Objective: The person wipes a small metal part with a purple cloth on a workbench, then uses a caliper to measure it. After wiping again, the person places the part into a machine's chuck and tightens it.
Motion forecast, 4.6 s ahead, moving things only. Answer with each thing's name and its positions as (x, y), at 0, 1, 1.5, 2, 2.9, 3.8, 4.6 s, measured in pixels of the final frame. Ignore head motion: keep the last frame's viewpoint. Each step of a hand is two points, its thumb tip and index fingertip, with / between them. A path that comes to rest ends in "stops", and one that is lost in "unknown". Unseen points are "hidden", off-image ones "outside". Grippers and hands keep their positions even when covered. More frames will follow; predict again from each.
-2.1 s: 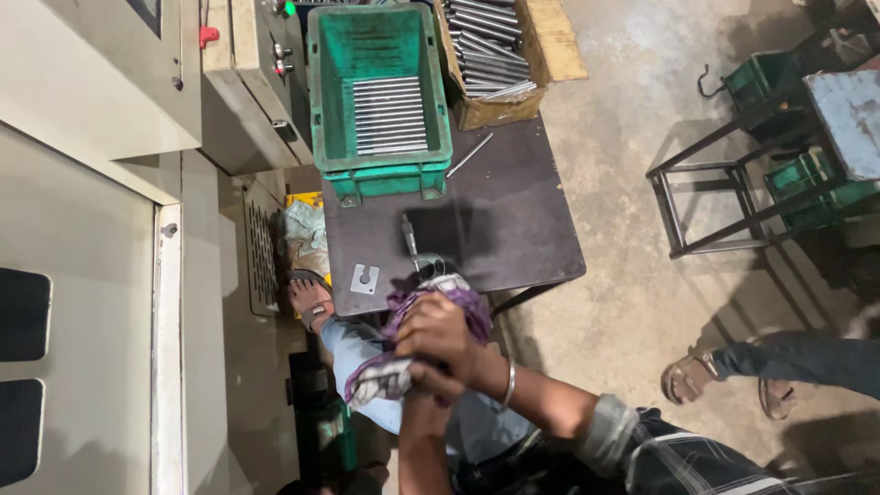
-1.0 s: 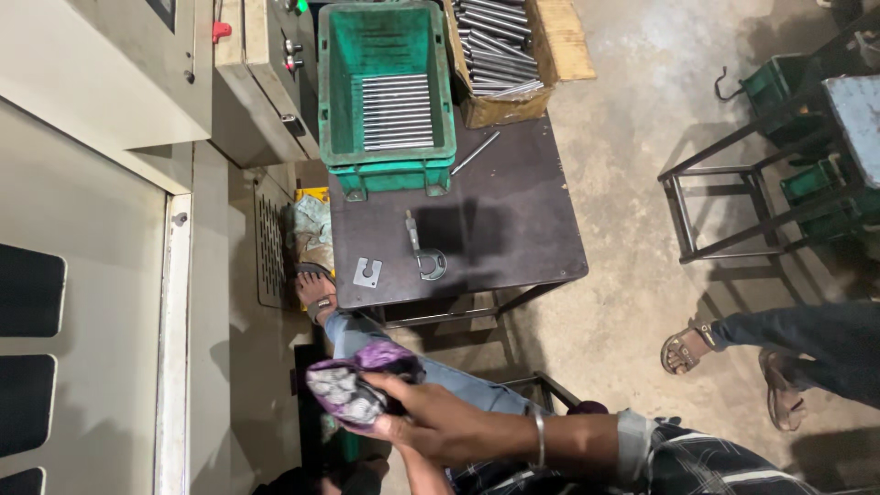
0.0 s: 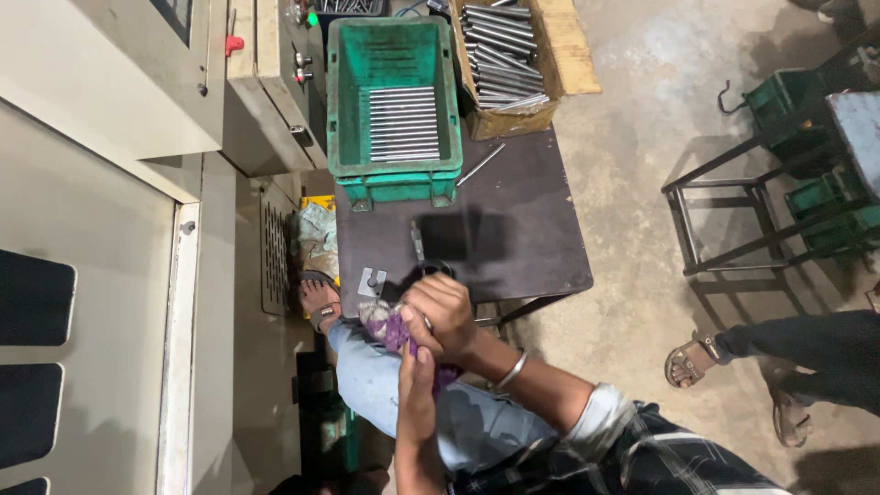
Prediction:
purple and white cloth: (395, 330) (486, 264) stops
left hand: (422, 347)/(427, 314) (405, 327)/(416, 324) (397, 320)/(407, 316) (404, 325)/(412, 321) stops
right hand: (408, 309)/(417, 309) (443, 237)/(448, 225) (442, 242)/(449, 228) (439, 246)/(447, 231) stops

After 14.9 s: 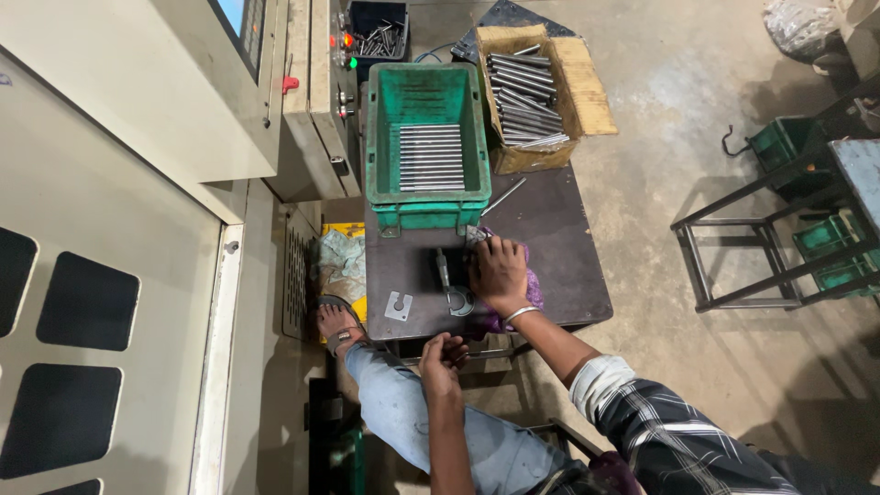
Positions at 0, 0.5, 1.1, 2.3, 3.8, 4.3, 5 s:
left hand: (436, 338)/(445, 335) (434, 338)/(442, 335) (433, 332)/(444, 330) (441, 313)/(454, 311) (436, 339)/(447, 332) stops
right hand: (469, 263)/(477, 246) (466, 264)/(475, 248) (465, 273)/(474, 255) (469, 262)/(479, 240) (470, 272)/(480, 244) (569, 198)/(579, 190) (482, 269)/(490, 247)

